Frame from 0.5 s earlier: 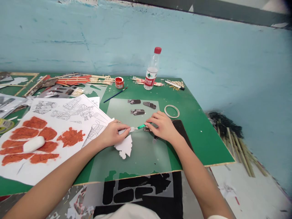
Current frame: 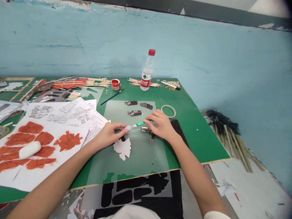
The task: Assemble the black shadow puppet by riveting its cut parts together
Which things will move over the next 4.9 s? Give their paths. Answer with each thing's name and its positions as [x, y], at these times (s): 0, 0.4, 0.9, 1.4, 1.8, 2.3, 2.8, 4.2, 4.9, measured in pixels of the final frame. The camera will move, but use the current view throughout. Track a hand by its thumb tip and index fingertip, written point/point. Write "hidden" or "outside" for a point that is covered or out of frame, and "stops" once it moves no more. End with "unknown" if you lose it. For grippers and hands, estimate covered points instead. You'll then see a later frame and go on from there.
jointed black shadow puppet with white back: [123, 146] [124, 145] [124, 149] [119, 153] [118, 154] [114, 156] [118, 160] [134, 146] [133, 148]
green craft knife: [141, 123] [139, 125] [138, 124] [138, 129] [138, 130] [137, 133] [137, 136] [146, 128] [146, 129]
left hand: [129, 130]/[130, 131] [130, 129]/[128, 124] [130, 128]/[129, 127] [128, 134]/[133, 129] [126, 134]/[134, 130] [125, 137]/[136, 129] [128, 139]/[138, 126] [134, 137]/[132, 120] [133, 136]/[133, 122]
right hand: [145, 121]/[145, 122] [143, 121]/[144, 124] [143, 121]/[145, 126] [141, 125]/[143, 128] [141, 127]/[143, 128] [140, 129]/[142, 128] [137, 130]/[141, 130] [138, 132]/[135, 130] [137, 133]/[133, 127]

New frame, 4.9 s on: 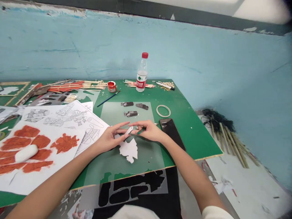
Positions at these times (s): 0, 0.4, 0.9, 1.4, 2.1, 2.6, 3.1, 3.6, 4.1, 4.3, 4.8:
jointed black shadow puppet with white back: [129, 147] [128, 146] [127, 142] [130, 142] [133, 119] [133, 120] [125, 115] [125, 116] stops
green craft knife: [141, 128] [141, 128] [136, 138] [137, 134] [161, 113] [159, 115] [148, 121] [140, 129] [139, 127] [133, 137] [130, 140]
left hand: [128, 136]/[129, 122] [127, 134]/[128, 122] [126, 133]/[127, 123] [128, 134]/[127, 119] [122, 128]/[127, 119] [125, 129]/[127, 122] [123, 124]/[123, 122] [127, 127]/[124, 127] [127, 128]/[125, 126] stops
right hand: [132, 133]/[129, 128] [132, 131]/[129, 129] [136, 129]/[131, 126] [131, 130]/[131, 132] [146, 112]/[149, 116] [145, 112]/[148, 116] [139, 119]/[139, 119] [130, 130]/[130, 130] [131, 128]/[132, 128] [133, 127]/[130, 127] [132, 129]/[129, 128]

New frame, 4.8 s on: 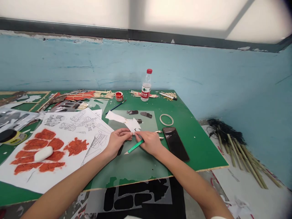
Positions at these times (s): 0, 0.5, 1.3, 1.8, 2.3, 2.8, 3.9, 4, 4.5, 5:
jointed black shadow puppet with white back: [130, 123] [130, 124] [131, 124] [136, 123] [139, 124] [136, 131] [141, 132] [140, 132] [140, 134] [138, 141]
green craft knife: [135, 147] [133, 147] [144, 146] [153, 123] [160, 127] [158, 126] [161, 123] [160, 123] [156, 126] [151, 130]
left hand: [133, 133]/[130, 131] [134, 134]/[130, 131] [132, 132]/[127, 130] [130, 132]/[128, 128] [128, 131]/[130, 128] [134, 134]/[133, 133] [134, 135]/[132, 133] [133, 135]/[131, 134] [133, 143]/[133, 139] [131, 134]/[129, 132]
right hand: [137, 136]/[134, 134] [137, 135]/[136, 136] [143, 131]/[141, 130] [144, 128]/[143, 116] [146, 124]/[151, 128] [144, 125]/[144, 128] [146, 122]/[154, 129] [145, 123]/[153, 130] [144, 125]/[152, 131] [139, 132]/[147, 136]

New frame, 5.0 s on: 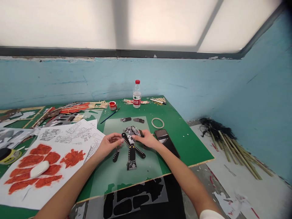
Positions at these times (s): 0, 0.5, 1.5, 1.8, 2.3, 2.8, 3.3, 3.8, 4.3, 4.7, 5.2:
jointed black shadow puppet with white back: [131, 145] [131, 146] [134, 137] [132, 142] [124, 139] [128, 139] [131, 135] [130, 135] [130, 136] [129, 138] [127, 134]
green craft knife: [141, 134] [139, 135] [149, 126] [145, 127] [144, 121] [137, 126] stops
left hand: [124, 139]/[122, 138] [123, 137]/[123, 137] [121, 135]/[124, 136] [126, 140]/[132, 144] [125, 138]/[123, 139] [127, 141]/[126, 139] [128, 141]/[129, 142] [127, 139]/[125, 144] [128, 141]/[128, 147] [129, 143]/[125, 153] [126, 138]/[127, 140]
right hand: [132, 136]/[139, 140] [132, 138]/[138, 141] [137, 127]/[146, 132] [134, 131]/[137, 135] [143, 126]/[143, 121] [130, 137]/[130, 142] [132, 133]/[132, 137] [131, 135]/[133, 138] [131, 134]/[133, 139] [130, 136]/[132, 141] [128, 140]/[132, 142]

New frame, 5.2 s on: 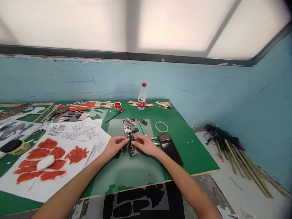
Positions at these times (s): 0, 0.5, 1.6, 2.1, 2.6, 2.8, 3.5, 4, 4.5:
jointed black shadow puppet with white back: [130, 136] [129, 136] [129, 137] [128, 138] [129, 138] [129, 141] [127, 147] [122, 150] [127, 143]
metal hole punch pliers: [154, 141] [154, 141] [154, 141] [154, 141] [154, 141] [154, 141] [154, 141] [148, 140] [160, 131]
black patterned puppet sleeve piece: [135, 130] [135, 130] [135, 130] [135, 130] [135, 130] [135, 130] [135, 130] [128, 128] [127, 126]
left hand: [130, 140]/[130, 141] [132, 143]/[125, 149] [129, 143]/[128, 138] [129, 142]/[127, 140] [128, 143]/[128, 139] [128, 144]/[129, 139] [122, 141]/[121, 139] [129, 144]/[129, 134] [126, 129]/[127, 123]
right hand: [131, 142]/[135, 144] [132, 141]/[134, 145] [132, 142]/[133, 146] [135, 138]/[134, 142] [130, 151]/[135, 154] [132, 151]/[133, 156] [162, 174]/[159, 174] [146, 140]/[146, 138] [157, 131]/[158, 128]

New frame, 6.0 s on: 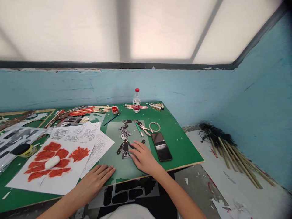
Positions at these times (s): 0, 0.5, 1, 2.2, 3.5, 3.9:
metal hole punch pliers: [145, 128] [145, 128] [145, 128] [132, 118] [127, 136] [126, 137]
black oblong puppet limb piece: [112, 168] [112, 154] [112, 139] [109, 130] [111, 133] [113, 133]

